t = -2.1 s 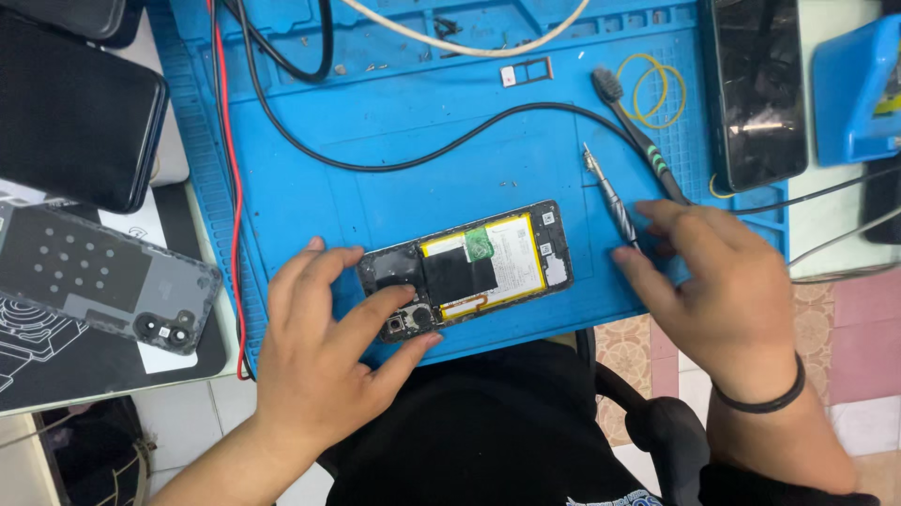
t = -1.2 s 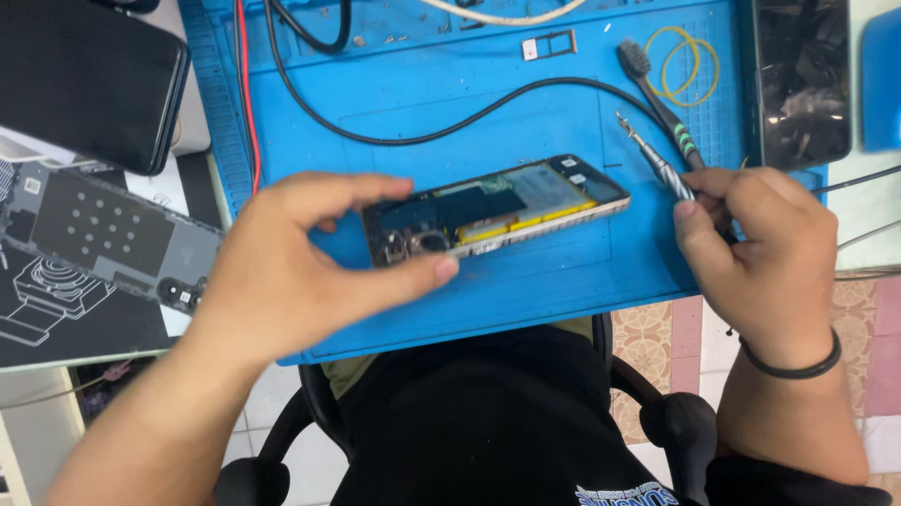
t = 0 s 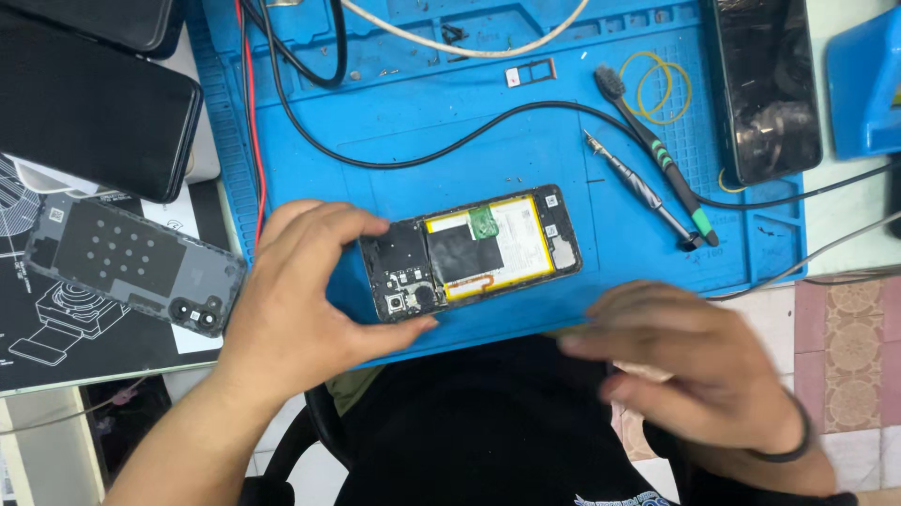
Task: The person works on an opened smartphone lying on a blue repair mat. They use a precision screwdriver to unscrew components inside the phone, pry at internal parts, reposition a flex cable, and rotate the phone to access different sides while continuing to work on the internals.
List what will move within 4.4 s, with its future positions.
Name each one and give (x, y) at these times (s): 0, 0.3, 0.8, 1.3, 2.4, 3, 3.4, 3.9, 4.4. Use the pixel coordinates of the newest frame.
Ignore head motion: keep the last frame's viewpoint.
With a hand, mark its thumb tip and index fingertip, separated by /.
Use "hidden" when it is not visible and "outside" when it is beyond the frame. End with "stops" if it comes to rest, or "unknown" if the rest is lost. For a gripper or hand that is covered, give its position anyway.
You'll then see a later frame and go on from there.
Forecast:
gray charging cable: (809, 259) (809, 259) (809, 259) (809, 259) outside (718, 250) (632, 198) (613, 205) (608, 214)
left hand: (420, 322)/(377, 228) (417, 322)/(388, 250) (412, 325)/(388, 259) (409, 324)/(380, 260) (396, 321)/(362, 263) (416, 328)/(384, 265) (413, 330)/(384, 269) stops
right hand: (612, 396)/(589, 350) (667, 354)/(661, 338) (622, 326)/(622, 305) (636, 338)/(642, 329) (741, 356)/(765, 347) (652, 309)/(645, 252) (617, 275)/(620, 265) (606, 280)/(610, 267) (603, 283)/(598, 262)

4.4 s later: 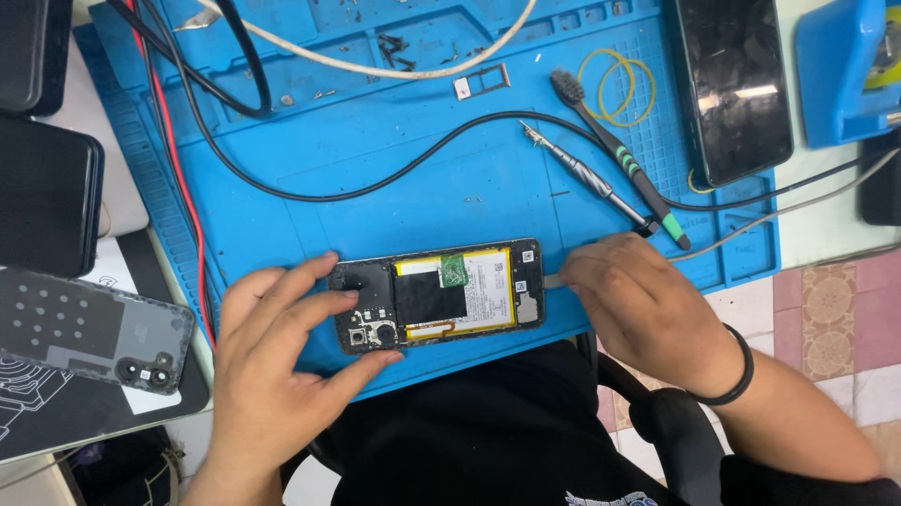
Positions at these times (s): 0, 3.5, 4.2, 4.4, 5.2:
silver precision screwdriver: (587, 177) hidden (620, 201) (592, 199) (619, 303)
gray charging cable: (560, 280) hidden (580, 280) stops
left hand: (388, 359)/(347, 300) (451, 116)/(438, 77) (364, 332)/(317, 311) (383, 316)/(351, 303) (492, 375)/(440, 274)
right hand: (578, 287)/(570, 270) (606, 180)/(589, 167) (633, 206)/(644, 177) (603, 207)/(614, 182) (649, 294)/(643, 273)

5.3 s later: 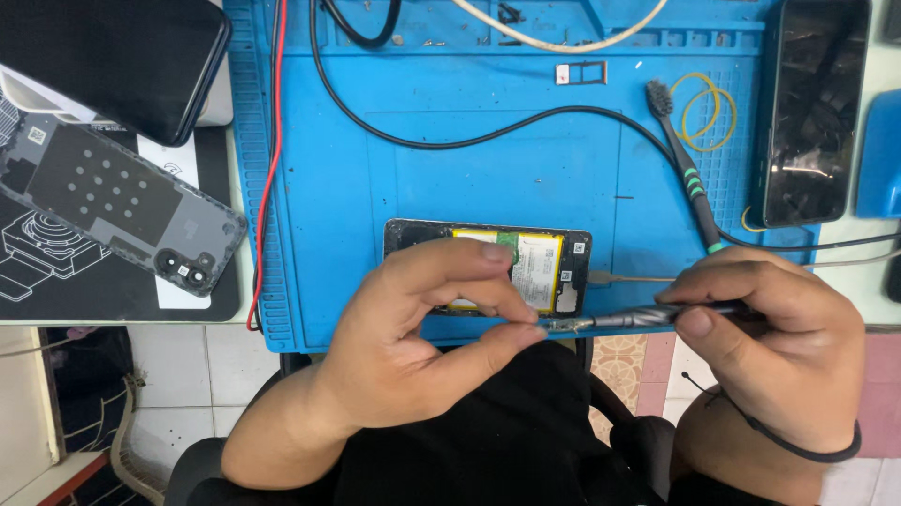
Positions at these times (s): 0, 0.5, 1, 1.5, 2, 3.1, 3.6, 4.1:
silver precision screwdriver: (648, 316) (664, 337) (665, 276) (621, 272) (603, 265) (697, 277) (704, 266) (673, 284)
left hand: (521, 342)/(497, 253) (552, 350)/(528, 310) (559, 350)/(588, 277) (567, 328)/(591, 273) (567, 327)/(590, 275) (588, 307)/(581, 293) (583, 291)/(572, 282) (559, 304)/(566, 283)
right hand: (679, 317)/(681, 293) (703, 350)/(717, 322) (705, 303)/(703, 278) (680, 331)/(640, 276) (657, 310)/(634, 253) (712, 295)/(717, 263) (720, 276)/(728, 264) (689, 295)/(695, 267)

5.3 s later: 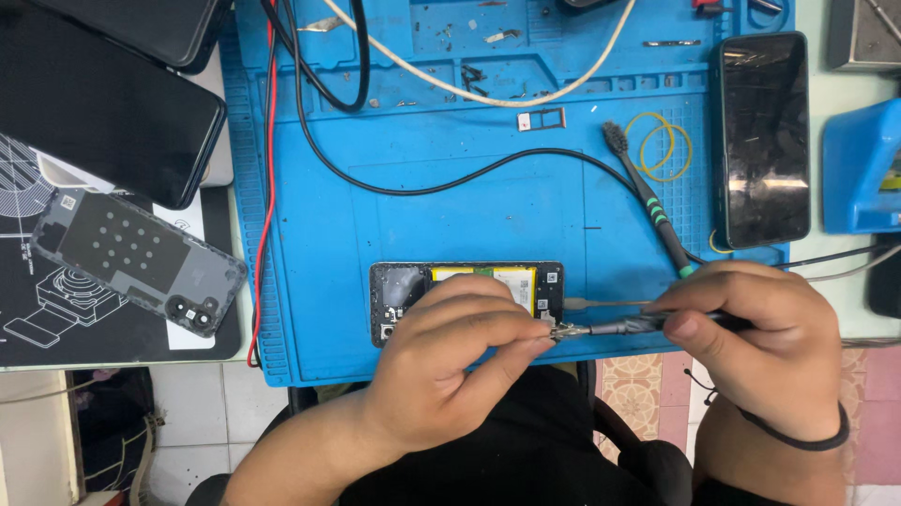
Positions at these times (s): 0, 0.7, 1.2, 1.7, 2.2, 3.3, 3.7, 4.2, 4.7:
silver precision screwdriver: (648, 323) (623, 314) (602, 315) (670, 293) (615, 304) (578, 295) (579, 295) (647, 292) (660, 299)
left hand: (542, 350)/(540, 328) (535, 337)/(540, 315) (524, 335)/(527, 304) (563, 379)/(566, 308) (550, 357)/(562, 318) (555, 350)/(559, 302) (555, 349)/(558, 303) (550, 334)/(535, 295) (557, 330)/(556, 307)
right hand: (663, 322)/(667, 306) (644, 314)/(639, 297) (636, 316)/(623, 303) (704, 321)/(706, 283) (654, 346)/(646, 308) (610, 329)/(645, 302) (610, 329)/(645, 305) (652, 304)/(674, 275) (676, 299)/(695, 286)

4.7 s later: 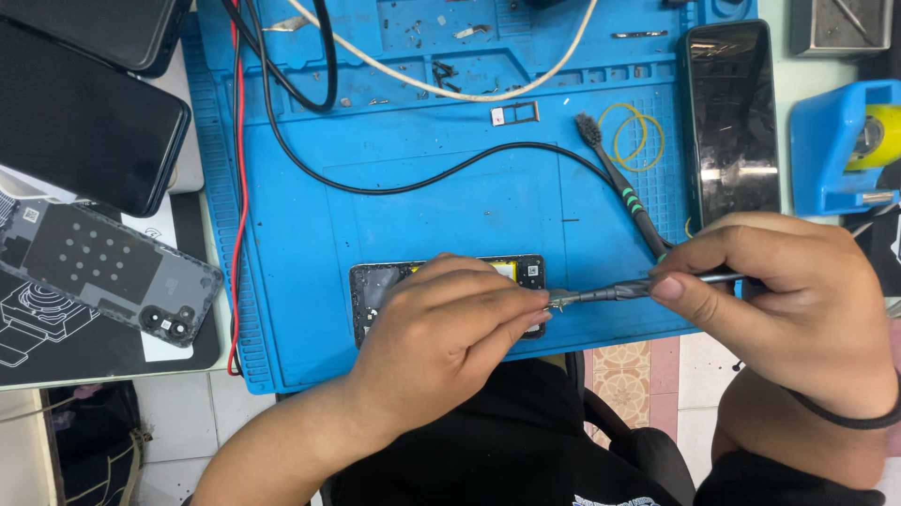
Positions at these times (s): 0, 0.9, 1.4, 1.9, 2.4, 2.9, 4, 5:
silver precision screwdriver: (641, 288) (592, 279) (585, 272) (584, 271) (578, 289) (582, 297) (624, 309) (596, 315)
left hand: (539, 323)/(538, 300) (500, 285)/(493, 270) (494, 283)/(496, 262) (494, 286)/(497, 269) (485, 309)/(489, 284) (494, 324)/(494, 304) (503, 339)/(508, 316) (528, 341)/(516, 274)
right hand: (655, 286)/(674, 273) (603, 278)/(621, 271) (593, 267)/(612, 260) (592, 265)/(608, 263) (605, 278)/(598, 279) (611, 291)/(611, 282) (638, 310)/(662, 297) (621, 339)/(623, 312)

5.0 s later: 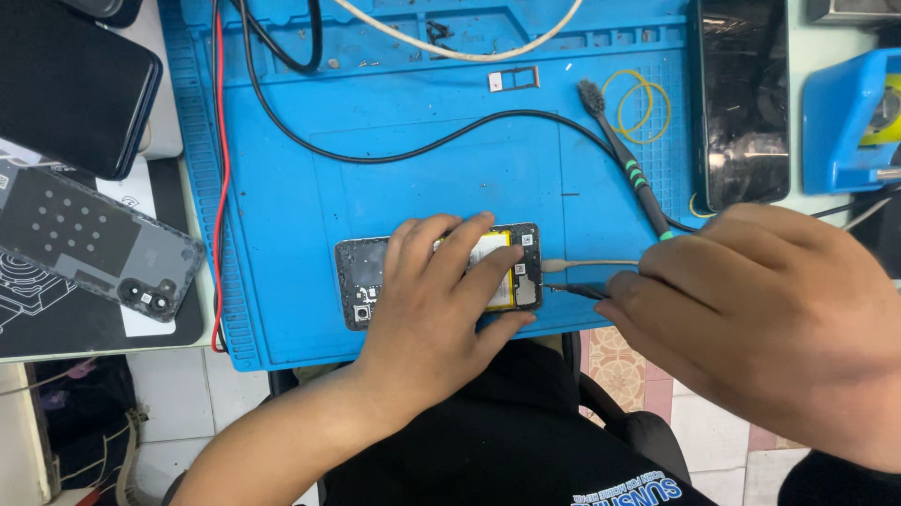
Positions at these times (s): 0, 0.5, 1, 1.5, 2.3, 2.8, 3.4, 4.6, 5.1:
silver precision screwdriver: (594, 292) (582, 283) (559, 278) (574, 281) (562, 279) (619, 279) (608, 283) (563, 282) (557, 279)
left hand: (524, 321)/(513, 251) (527, 317)/(521, 243) (539, 316)/(536, 254) (539, 314)/(538, 253) (535, 313)/(538, 253) (539, 319)/(533, 260) stops
right hand: (620, 318)/(623, 289) (635, 326)/(610, 291) (638, 325)/(614, 294) (591, 319)/(630, 295) (593, 314)/(631, 290) (627, 304)/(646, 275) (639, 309)/(632, 286) (631, 339)/(591, 282) (622, 314)/(587, 265)

